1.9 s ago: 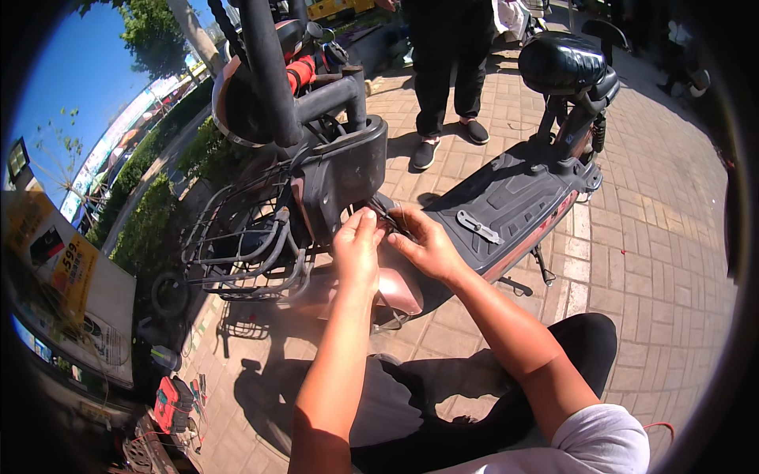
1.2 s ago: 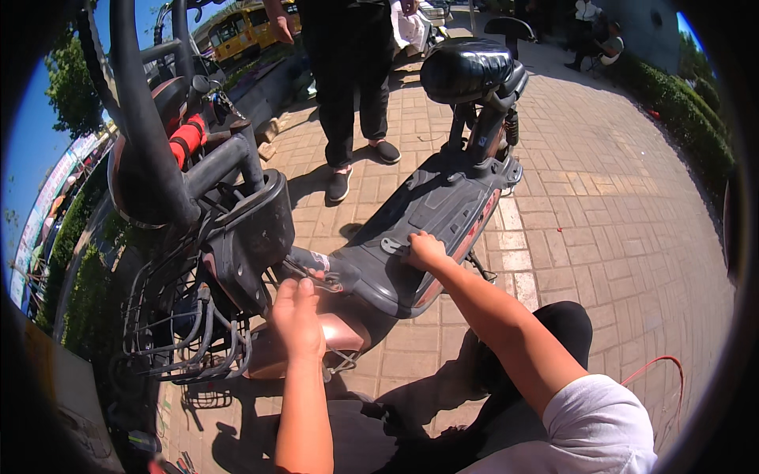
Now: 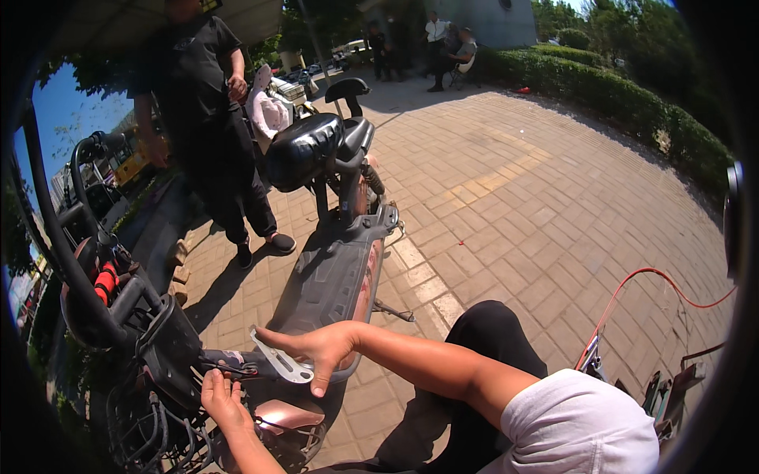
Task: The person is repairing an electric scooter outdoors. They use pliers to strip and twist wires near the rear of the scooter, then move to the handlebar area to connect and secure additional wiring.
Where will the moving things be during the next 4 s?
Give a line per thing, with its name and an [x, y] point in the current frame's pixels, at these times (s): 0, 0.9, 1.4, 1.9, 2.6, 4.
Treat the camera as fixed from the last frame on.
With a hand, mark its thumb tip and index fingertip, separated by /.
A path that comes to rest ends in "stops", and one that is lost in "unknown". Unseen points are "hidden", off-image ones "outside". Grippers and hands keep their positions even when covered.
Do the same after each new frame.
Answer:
silver metal utility knife: [282, 358] [235, 357] [232, 359] hidden hidden [305, 321]
black scooter wiring cable: [221, 369] [228, 368] [226, 367] [227, 362] [215, 377] [230, 382]
left hand: [213, 370]/[218, 369] [233, 373]/[229, 369] [240, 378]/[238, 364] [244, 375]/[242, 360] [229, 383]/[232, 371] [149, 416]/[137, 400]
right hand: [321, 398]/[260, 329] [241, 360]/[243, 354] [241, 369]/[242, 358] [248, 372]/[250, 358] [237, 381]/[235, 367] [231, 259]/[235, 253]

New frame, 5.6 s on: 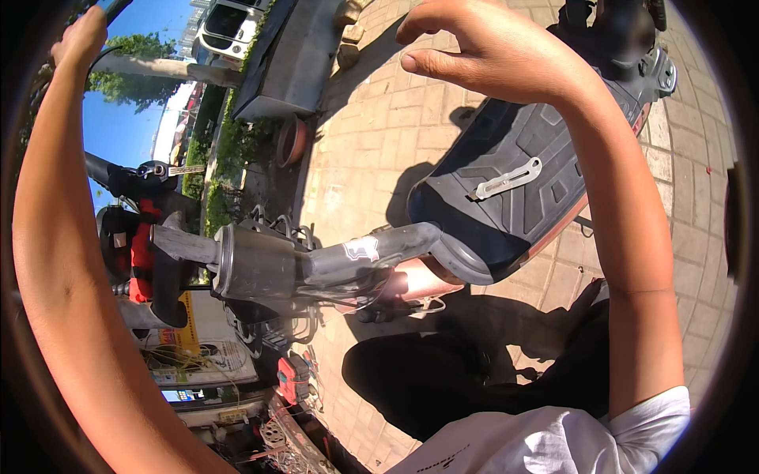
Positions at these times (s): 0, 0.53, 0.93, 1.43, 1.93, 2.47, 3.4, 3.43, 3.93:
silver metal utility knife: [508, 180] [508, 180] [508, 180] [508, 180] [508, 180] [508, 180] [497, 193] [494, 193] [455, 239]
black scooter wiring cable: [350, 292] [350, 292] [313, 294] [340, 271] [347, 268] [347, 277] [356, 279] stops
left hand: [90, 30]/[88, 28] [79, 391]/[53, 321] [342, 278]/[329, 269] [372, 244]/[366, 241] [370, 245]/[368, 243] [371, 267]/[372, 258] [382, 263]/[382, 260] stops
right hand: [413, 64]/[411, 37] [457, 237]/[440, 207] [534, 241]/[541, 217] [558, 215]/[564, 197] [520, 193]/[526, 166] [519, 178]/[519, 162] [517, 199]/[531, 179] [514, 199]/[529, 181] [470, 227]/[484, 229]

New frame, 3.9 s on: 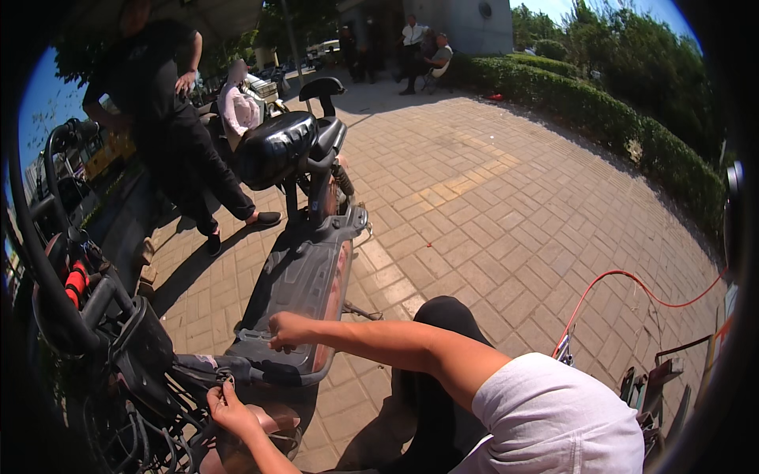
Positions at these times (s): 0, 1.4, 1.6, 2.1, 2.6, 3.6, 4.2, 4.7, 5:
silver metal utility knife: [260, 338] [269, 325] [244, 345] [258, 376] [258, 380] [258, 376] [256, 378] stops
left hand: [223, 383]/[224, 385] [232, 380]/[234, 376] [234, 380]/[234, 376] [235, 379]/[235, 377] [232, 381]/[235, 379] [244, 383]/[227, 373] stops
right hand: [269, 345]/[278, 345] [268, 336]/[275, 337] [240, 359]/[238, 349] [246, 381]/[251, 375] [245, 384]/[248, 377] [240, 383]/[244, 376] stops

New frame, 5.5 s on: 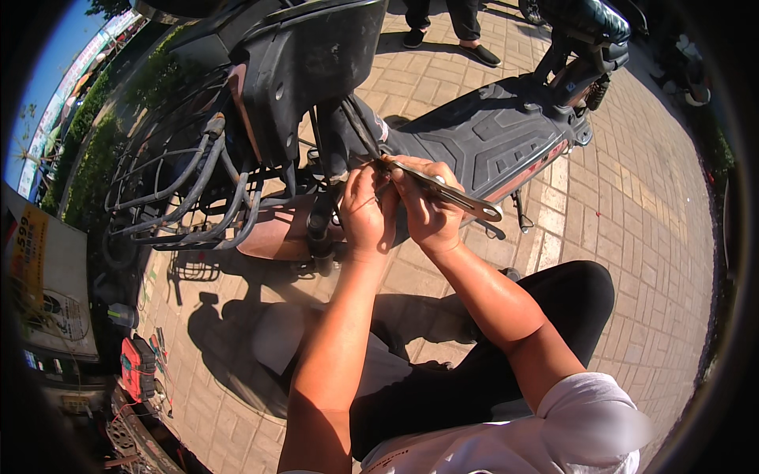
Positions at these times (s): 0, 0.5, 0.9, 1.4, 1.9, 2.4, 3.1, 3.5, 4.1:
silver metal utility knife: [446, 191] [464, 189] [460, 200] [447, 215] [454, 208] [454, 186] [453, 186] [478, 151] [452, 113]
black scooter wiring cable: [372, 148] [377, 148] [378, 151] [380, 149] [379, 149] [381, 147] [377, 147] [381, 151] [389, 145]
right hand: [398, 172]/[405, 173] [406, 166]/[417, 163] [406, 177]/[421, 180] [397, 184]/[420, 190] [399, 182]/[415, 177] [404, 173]/[416, 167] [401, 163]/[412, 163] [433, 164]/[429, 156] [436, 92]/[416, 122]

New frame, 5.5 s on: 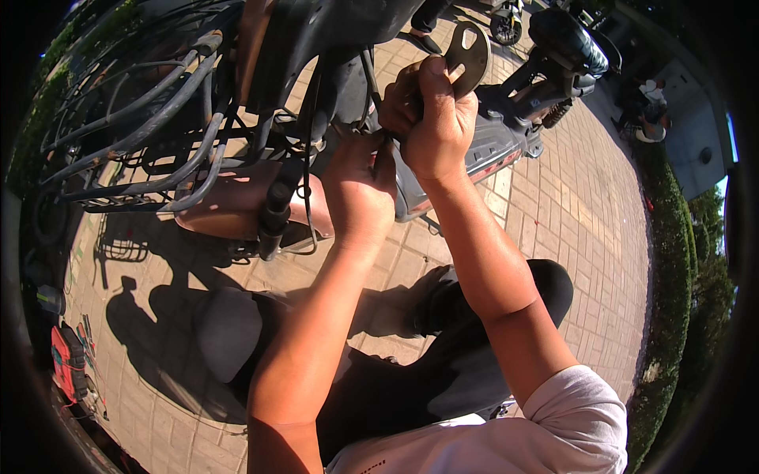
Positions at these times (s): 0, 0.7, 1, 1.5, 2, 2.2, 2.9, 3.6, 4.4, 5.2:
silver metal utility knife: [441, 85] [430, 71] [430, 67] [441, 69] [435, 80] [431, 83] [433, 64] [460, 65] [433, 64] [448, 42]
black scooter wiring cable: [378, 110] [375, 105] [374, 107] [375, 106] [375, 97] [371, 98] [373, 98] [376, 107] [369, 96] [378, 109]
right hand: [432, 55]/[411, 92] [421, 43]/[394, 81] [421, 38]/[401, 78] [431, 41]/[404, 75] [417, 53]/[393, 90] [410, 58]/[389, 91] [418, 33]/[391, 73] [451, 33]/[415, 70] [408, 43]/[392, 76] [433, 8]/[406, 50]

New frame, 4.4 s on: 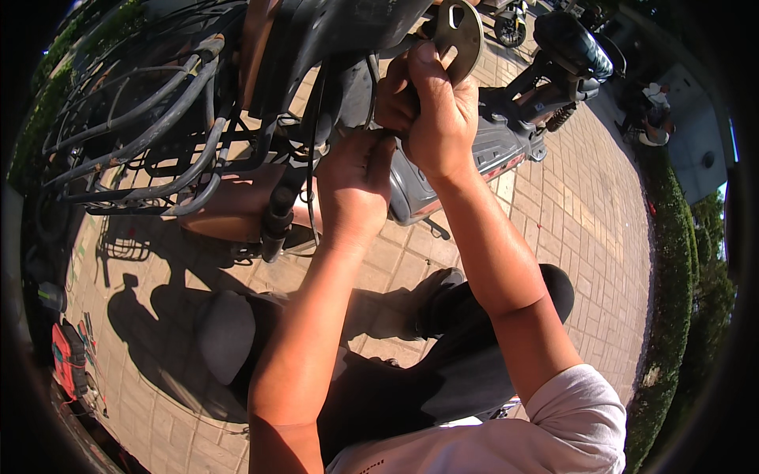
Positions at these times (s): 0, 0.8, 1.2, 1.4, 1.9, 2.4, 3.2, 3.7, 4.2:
silver metal utility knife: [438, 71] [453, 49] [458, 62] [444, 62] [433, 54] [492, 72] [405, 140] [466, 68] [449, 54]
black scooter wiring cable: [374, 101] [382, 114] [376, 101] [373, 88] [375, 81] [377, 112] [370, 111] [371, 110] [369, 90]
left hand: [389, 144]/[387, 142] [392, 140]/[386, 137] [382, 136]/[383, 131] [386, 136]/[387, 132] [388, 137]/[391, 133] [392, 147]/[382, 136] [382, 129]/[382, 126] [384, 133]/[381, 119] [382, 139]/[378, 126]
right hand: [413, 50]/[396, 83] [438, 15]/[410, 57] [437, 32]/[407, 69] [419, 39]/[399, 76] [411, 25]/[390, 67] [463, 43]/[432, 78] [378, 161]/[388, 147] [448, 47]/[427, 75] [423, 32]/[406, 60]

